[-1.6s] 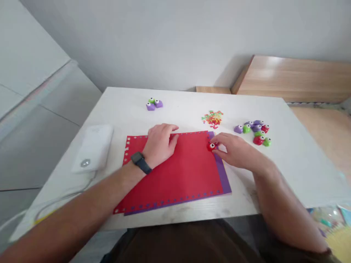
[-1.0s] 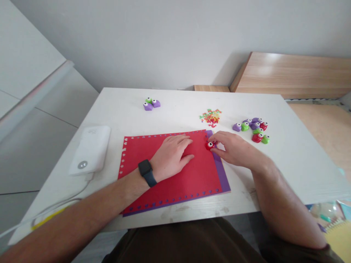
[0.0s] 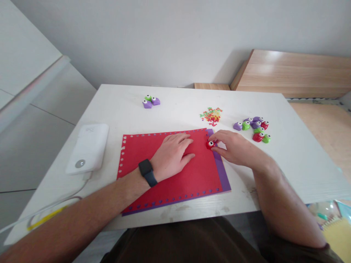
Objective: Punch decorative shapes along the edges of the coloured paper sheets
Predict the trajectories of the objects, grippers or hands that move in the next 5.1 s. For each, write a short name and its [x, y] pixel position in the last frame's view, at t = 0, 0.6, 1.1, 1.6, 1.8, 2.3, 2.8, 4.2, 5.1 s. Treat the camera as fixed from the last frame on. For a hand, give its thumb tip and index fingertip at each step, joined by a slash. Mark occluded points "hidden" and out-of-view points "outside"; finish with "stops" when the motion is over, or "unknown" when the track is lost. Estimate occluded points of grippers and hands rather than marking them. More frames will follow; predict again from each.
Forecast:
right hand: [214, 147]/[210, 144] [216, 149]/[210, 146] [214, 147]/[210, 144] [214, 147]/[209, 144] [215, 147]/[210, 144] [214, 147]/[209, 144] [214, 147]/[210, 144] [220, 148]/[221, 147] [220, 148]/[220, 150]

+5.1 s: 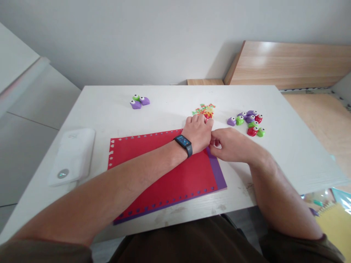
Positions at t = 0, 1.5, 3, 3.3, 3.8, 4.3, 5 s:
red craft punch: hidden [204, 142] [205, 140] [205, 140] [207, 140] [209, 138] [209, 130]
left hand: [209, 130]/[209, 127] [192, 126]/[187, 118] [170, 151]/[163, 138] stops
right hand: [214, 146]/[214, 148] [207, 145]/[204, 142] [210, 143]/[207, 140] [209, 144]/[205, 140] [210, 144]/[207, 141] [211, 142]/[210, 138] [208, 134]/[210, 131]

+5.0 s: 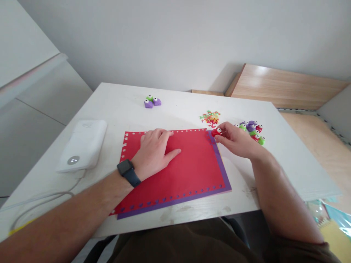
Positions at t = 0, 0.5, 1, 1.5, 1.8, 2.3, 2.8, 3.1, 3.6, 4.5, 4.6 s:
red craft punch: [217, 133] [217, 129] [217, 125] [217, 125] [219, 123] [219, 122] [217, 124] [217, 124] [216, 124] [203, 136] [203, 137]
left hand: [179, 149]/[173, 136] [178, 149]/[172, 136] [178, 149]/[172, 136] [177, 149]/[172, 136] [177, 148]/[172, 137] [177, 149]/[172, 137] [177, 148]/[173, 133] [177, 148]/[172, 133] [168, 137]/[167, 138] [164, 133]/[164, 137] [164, 134]/[163, 138]
right hand: [216, 136]/[217, 134] [215, 130]/[217, 130] [215, 128]/[217, 127] [216, 126]/[217, 126] [217, 123]/[219, 124] [217, 122]/[219, 123] [215, 127]/[217, 125] [214, 128]/[216, 125] [215, 127]/[217, 124] [207, 137]/[208, 134] [205, 136]/[206, 128]

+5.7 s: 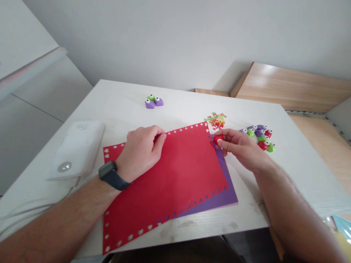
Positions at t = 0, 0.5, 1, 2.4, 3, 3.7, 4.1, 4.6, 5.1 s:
red craft punch: [218, 140] [216, 143] [214, 145] stops
right hand: [218, 142]/[215, 136] [215, 145]/[212, 139] [212, 149]/[210, 140] [211, 149]/[209, 142] stops

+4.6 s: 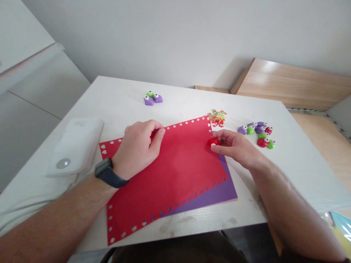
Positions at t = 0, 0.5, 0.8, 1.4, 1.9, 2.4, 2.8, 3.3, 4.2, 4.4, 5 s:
red paper sheet with punched edges: [167, 171] [167, 171] [167, 170] [167, 171] [166, 172] [167, 175] [167, 172] [168, 171] [168, 175] [168, 176] [170, 178]
left hand: [163, 131]/[162, 134] [163, 131]/[162, 134] [163, 131]/[161, 134] [163, 131]/[162, 134] [164, 132]/[162, 134] [185, 139]/[177, 120] [211, 151]/[207, 119] [211, 151]/[211, 108] [213, 156]/[211, 144] [213, 158]/[213, 146] [209, 154]/[213, 118]
right hand: [210, 148]/[211, 141] [210, 148]/[210, 141] [210, 147]/[210, 141] [210, 147]/[210, 140] [210, 150]/[213, 136] [210, 149]/[220, 140] [210, 149]/[223, 142] [212, 148]/[226, 142] [209, 151]/[223, 146] [208, 151]/[222, 147] [212, 148]/[225, 144]

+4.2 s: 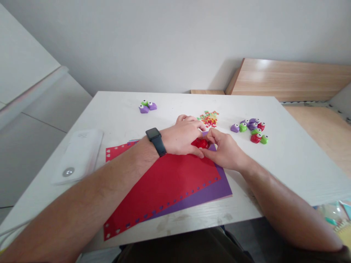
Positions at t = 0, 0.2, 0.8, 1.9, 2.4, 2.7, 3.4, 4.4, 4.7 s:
red craft punch: [203, 144] [203, 145] [205, 143] [202, 141] [204, 140] [204, 140] [203, 140] [205, 138] [206, 136]
red paper sheet with punched edges: [163, 176] [163, 177] [165, 178] [164, 187] [165, 187] [165, 187] [165, 187] [164, 189] [163, 190]
left hand: [205, 155]/[204, 144] [205, 157]/[206, 146] [202, 153]/[203, 119] [181, 136]/[183, 129] [181, 137]/[184, 130] [181, 135]/[184, 131] [181, 135]/[184, 129] [181, 136]/[184, 130] [182, 138]/[186, 133]
right hand: [201, 151]/[214, 145] [200, 151]/[212, 146] [204, 148]/[215, 143] [203, 146]/[209, 143] [202, 142]/[205, 139] [203, 141]/[203, 138] [203, 140]/[204, 139] [205, 135]/[207, 136] [206, 134]/[207, 135]

